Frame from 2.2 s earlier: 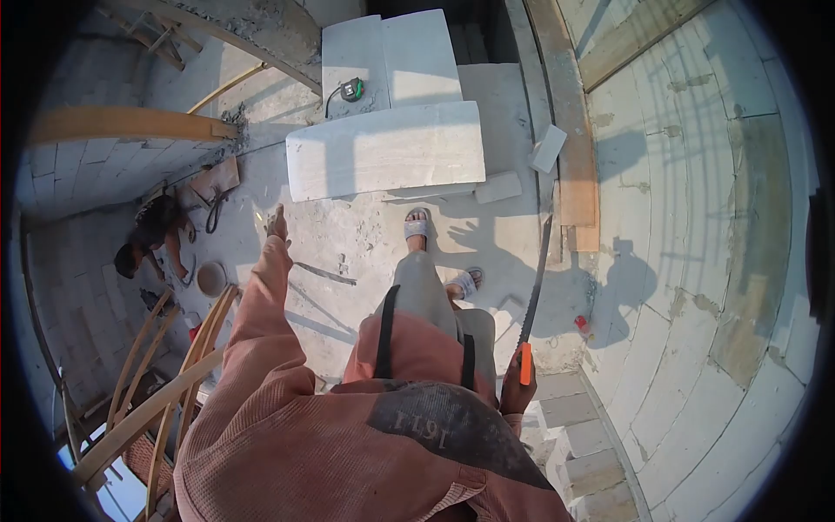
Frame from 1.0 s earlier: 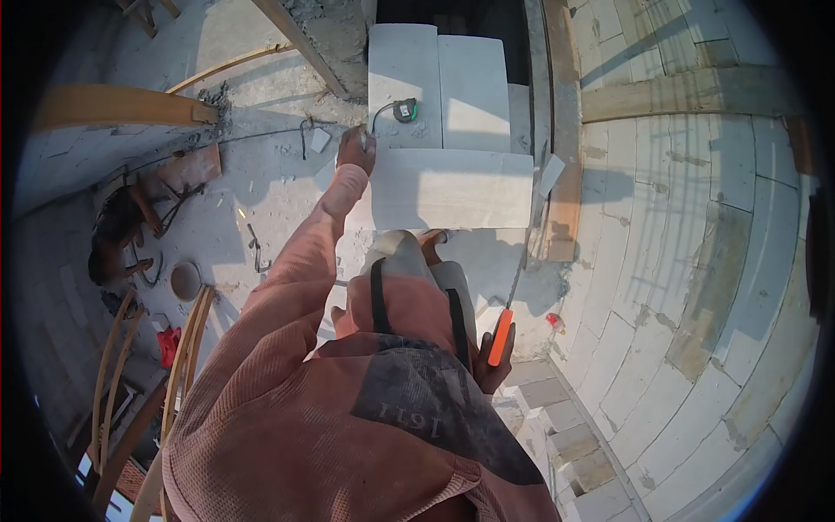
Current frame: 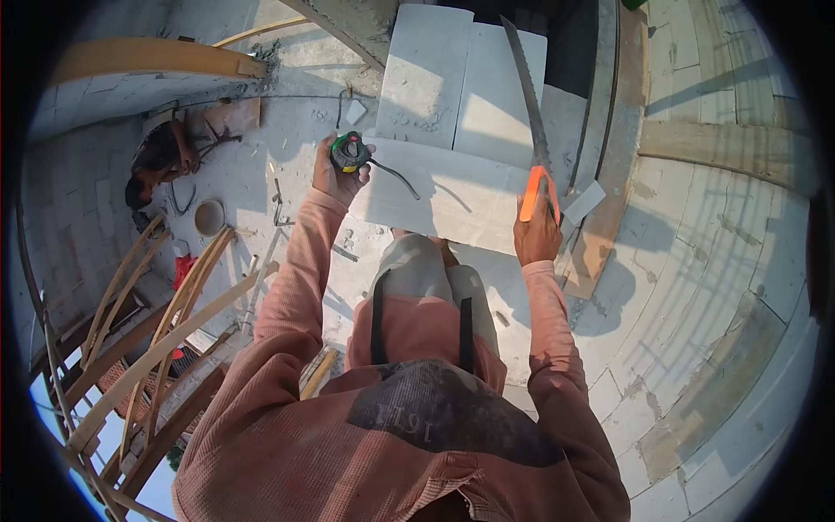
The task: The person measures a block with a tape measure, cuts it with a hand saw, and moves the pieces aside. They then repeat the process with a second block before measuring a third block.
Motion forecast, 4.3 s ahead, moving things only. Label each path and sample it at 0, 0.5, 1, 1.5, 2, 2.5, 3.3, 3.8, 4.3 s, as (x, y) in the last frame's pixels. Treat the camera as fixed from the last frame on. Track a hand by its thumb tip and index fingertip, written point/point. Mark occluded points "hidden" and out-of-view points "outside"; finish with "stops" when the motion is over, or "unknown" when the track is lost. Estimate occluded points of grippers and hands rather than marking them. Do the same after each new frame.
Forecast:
hand saw with orange handle: (535, 130) (474, 67) (445, 66) (420, 101) stops
green and black tape measure: (348, 153) (313, 315) (295, 278) (314, 275) (319, 242) (327, 240) (306, 251) (293, 227) (328, 218)
left hand: (331, 134)/(359, 136) (293, 304)/(316, 294) (283, 263)/(305, 264) (320, 301)/(328, 261) (324, 245)/(331, 240) (331, 246)/(336, 244) (310, 240)/(320, 241) (307, 229)/(307, 217) (332, 222)/(333, 221)
right hand: (522, 201)/(544, 182) (428, 108)/(461, 86) (440, 133)/(461, 117) (328, 285)/(334, 274) (384, 260)/(392, 251) (426, 247)/(429, 239) (419, 236)/(425, 226) (471, 250)/(470, 241) (432, 233)/(433, 226)

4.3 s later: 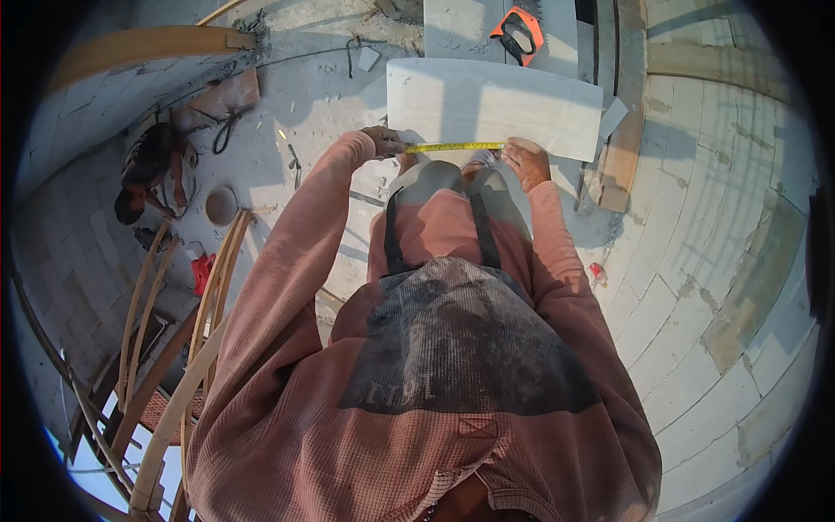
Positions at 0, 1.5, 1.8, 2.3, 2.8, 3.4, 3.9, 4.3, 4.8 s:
green and black tape measure: (395, 147) (380, 136) (381, 136) (381, 134) (381, 127) (381, 135) (387, 173) (419, 185) (413, 173)
left hand: (398, 152)/(397, 152) (382, 144)/(385, 140) (384, 142)/(386, 138) (383, 142)/(384, 137) (383, 133)/(383, 130) (384, 140)/(382, 139) (392, 176)/(393, 174) (427, 184)/(426, 182) (419, 159)/(419, 160)
right hand: (511, 145)/(508, 140) (534, 148)/(534, 146) (532, 148)/(535, 147) (532, 148)/(535, 146) (533, 136)/(532, 137) (532, 143)/(531, 144) (540, 183)/(539, 182) (508, 132)/(508, 128) (426, 143)/(424, 140)

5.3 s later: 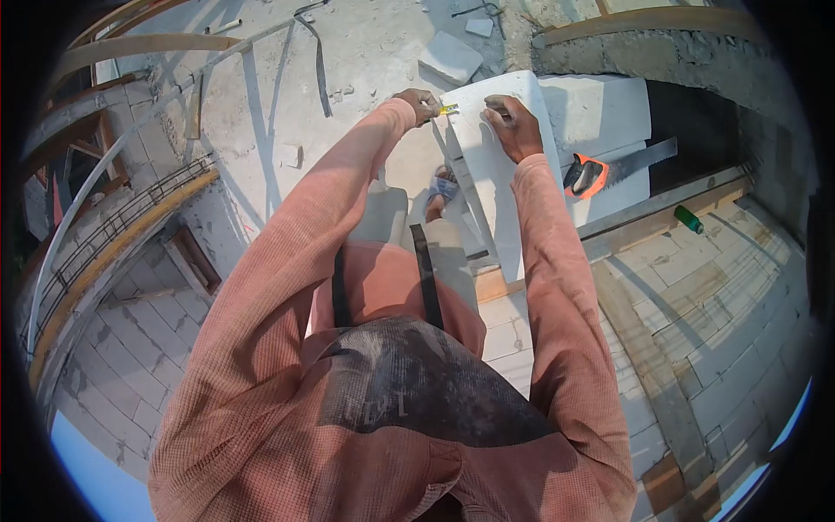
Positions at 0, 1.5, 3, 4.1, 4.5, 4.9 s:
green and black tape measure: (432, 110) (432, 115) (444, 132) (471, 197) (477, 219) (486, 241)
left hand: (438, 115)/(436, 113) (439, 112)/(440, 108) (450, 130)/(448, 128) (470, 189)/(465, 187) (479, 212)/(474, 211) (488, 233)/(481, 238)
right hand: (488, 112)/(489, 101) (473, 107)/(473, 100) (486, 123)/(474, 117) (510, 191)/(500, 185) (516, 215)/(507, 209) (522, 237)/(514, 230)

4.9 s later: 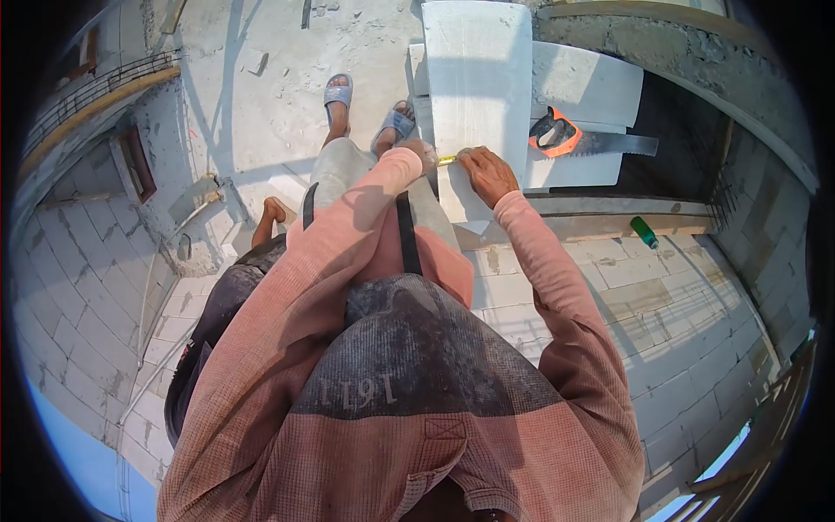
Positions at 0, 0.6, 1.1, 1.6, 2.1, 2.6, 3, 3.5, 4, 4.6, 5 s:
hand saw with orange handle: (590, 142) (628, 161) (671, 159) (700, 272) (584, 148) (454, 35) (457, 20) (447, 29) (440, 34) (431, 66) (442, 40)
green and black tape measure: (429, 161) (292, 114) (251, 0) outside (590, 65) (572, 84) stops
left hand: (435, 161)/(426, 166) (299, 78)/(314, 82) outside outside (575, 68)/(598, 76) (559, 82)/(577, 99) (494, 100)/(516, 119) stops
right hand: (472, 170)/(465, 160) (539, 126)/(553, 134) (578, 127)/(587, 140) (514, 144)/(504, 156) (411, 32)/(390, 26) outside outside outside outside outside outside

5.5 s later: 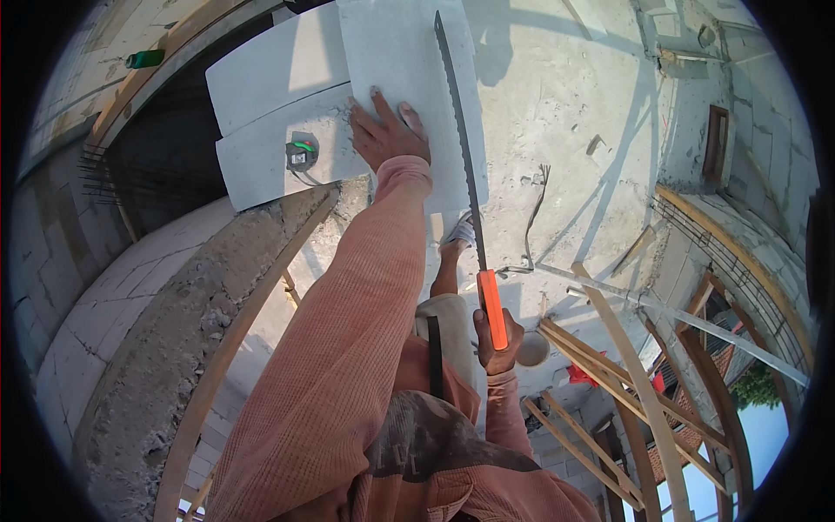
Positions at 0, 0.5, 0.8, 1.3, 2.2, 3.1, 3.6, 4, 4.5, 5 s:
hand saw with orange handle: (472, 189) (468, 186) (471, 189) (472, 186) (469, 190) (473, 247) (477, 283) (480, 307) (477, 332) (475, 239)
right hand: (478, 311)/(487, 322) (474, 306)/(483, 319) (474, 308)/(483, 318) (474, 307)/(482, 319) (473, 310)/(479, 314) (474, 351)/(478, 354) (475, 372)/(479, 375) (479, 388)/(483, 392) (475, 410)/(479, 413) (470, 326)/(477, 330)

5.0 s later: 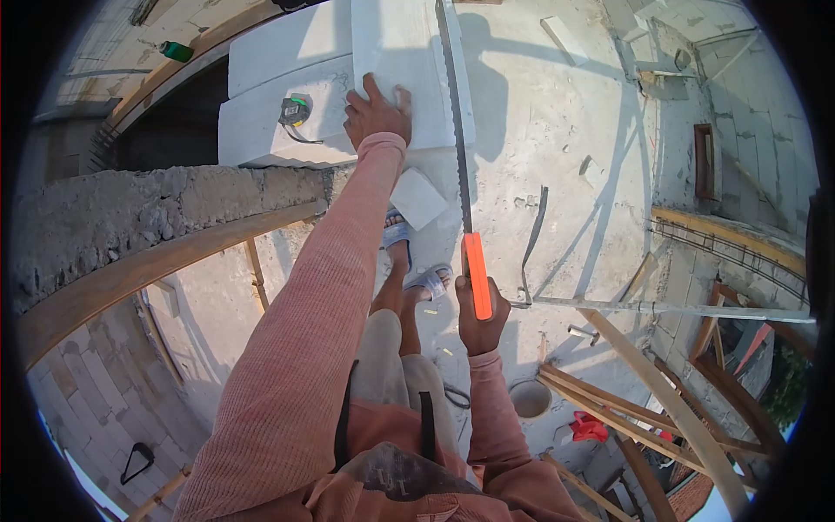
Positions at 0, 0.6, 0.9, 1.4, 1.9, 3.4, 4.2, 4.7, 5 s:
hand saw with orange handle: (462, 159) (448, 125) (455, 132) (452, 132) (451, 139) (452, 150) (451, 142) (448, 128) (453, 177)
right hand: (460, 281)/(469, 292) (453, 238)/(459, 250) (459, 237)/(465, 248) (453, 224)/(459, 239) (450, 233)/(456, 245) (456, 263)/(460, 269) (455, 256)/(460, 265) (447, 244)/(452, 253) (450, 293)/(456, 297)

